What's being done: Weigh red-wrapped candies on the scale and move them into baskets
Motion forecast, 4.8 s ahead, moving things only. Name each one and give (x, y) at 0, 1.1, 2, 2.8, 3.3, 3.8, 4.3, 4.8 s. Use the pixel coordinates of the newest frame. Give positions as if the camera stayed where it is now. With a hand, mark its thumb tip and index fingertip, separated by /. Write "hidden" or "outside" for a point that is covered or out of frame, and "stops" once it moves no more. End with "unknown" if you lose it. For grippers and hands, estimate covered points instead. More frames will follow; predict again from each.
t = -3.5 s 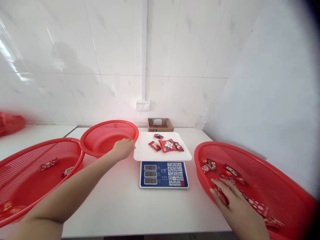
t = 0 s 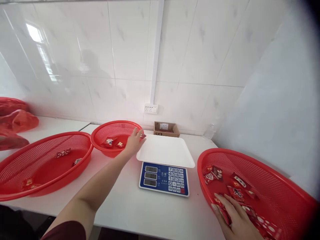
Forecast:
red and gold candy packet: (223, 212) (182, 186) (172, 176) (174, 192) (175, 195) stops
handful of red candies: hidden hidden hidden hidden hidden (216, 173) (216, 178) (217, 183)
left hand: (145, 139)/(144, 132) (187, 187)/(190, 183) (172, 167)/(176, 168) (174, 185)/(180, 184) (175, 187)/(182, 187) stops
right hand: (217, 208)/(216, 197) (181, 188)/(176, 170) (200, 148)/(204, 143) (226, 185)/(221, 180) unknown

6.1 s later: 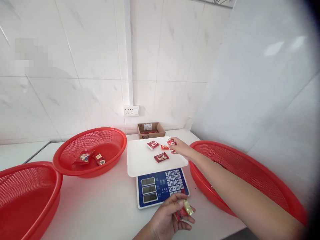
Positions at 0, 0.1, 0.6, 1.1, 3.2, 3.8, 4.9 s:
red and gold candy packet: (183, 211) (183, 210) (179, 200) (160, 160) (151, 152) stops
handful of red candies: (167, 147) (164, 148) (162, 153) stops
bright red candy: hidden hidden hidden hidden hidden (185, 157) (171, 152)
left hand: (183, 202)/(186, 199) (182, 201)/(186, 198) (182, 203)/(181, 193) (181, 214)/(182, 193) (187, 210)/(187, 199) (186, 214)/(187, 201) (188, 214)/(188, 202)
right hand: (168, 147)/(167, 140) (166, 146)/(165, 137) (177, 200)/(173, 201) (167, 161)/(162, 159) unknown

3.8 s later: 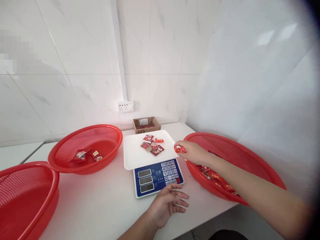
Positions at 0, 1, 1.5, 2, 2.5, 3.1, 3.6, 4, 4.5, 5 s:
bright red candy: (180, 149) (167, 146) stops
dark red candy packet: hidden hidden hidden hidden hidden (153, 147) (146, 156) (146, 156) (146, 156) (151, 155)
left hand: (180, 199)/(181, 188) (182, 199)/(182, 189) (183, 198)/(183, 189) (182, 196)/(182, 188) (183, 198)/(183, 189) (182, 199)/(182, 189) (194, 228)/(195, 219) (191, 229)/(205, 231) (145, 158)/(150, 156) (161, 144)/(164, 138)
right hand: (179, 152)/(174, 146) (207, 142)/(206, 140) (216, 188)/(208, 175) unknown

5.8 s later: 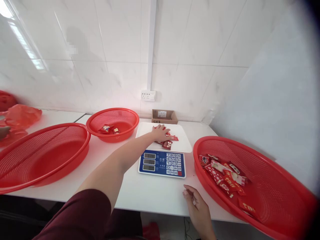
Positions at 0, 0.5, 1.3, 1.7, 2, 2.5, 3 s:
red plastic basket: (42, 155) (42, 155) (42, 155) (64, 153) (70, 153) (77, 152) (104, 133)
red plastic basket: (113, 124) (113, 124) (76, 131) (24, 142) stops
left hand: (175, 138)/(171, 131) (152, 133)/(153, 127) unknown

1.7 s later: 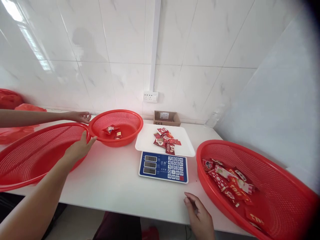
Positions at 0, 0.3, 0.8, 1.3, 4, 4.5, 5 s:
red plastic basket: (66, 154) (71, 153) (77, 152) (107, 133) stops
bright red candy: (175, 142) (175, 142) (175, 142) (175, 142) (161, 118) hidden hidden

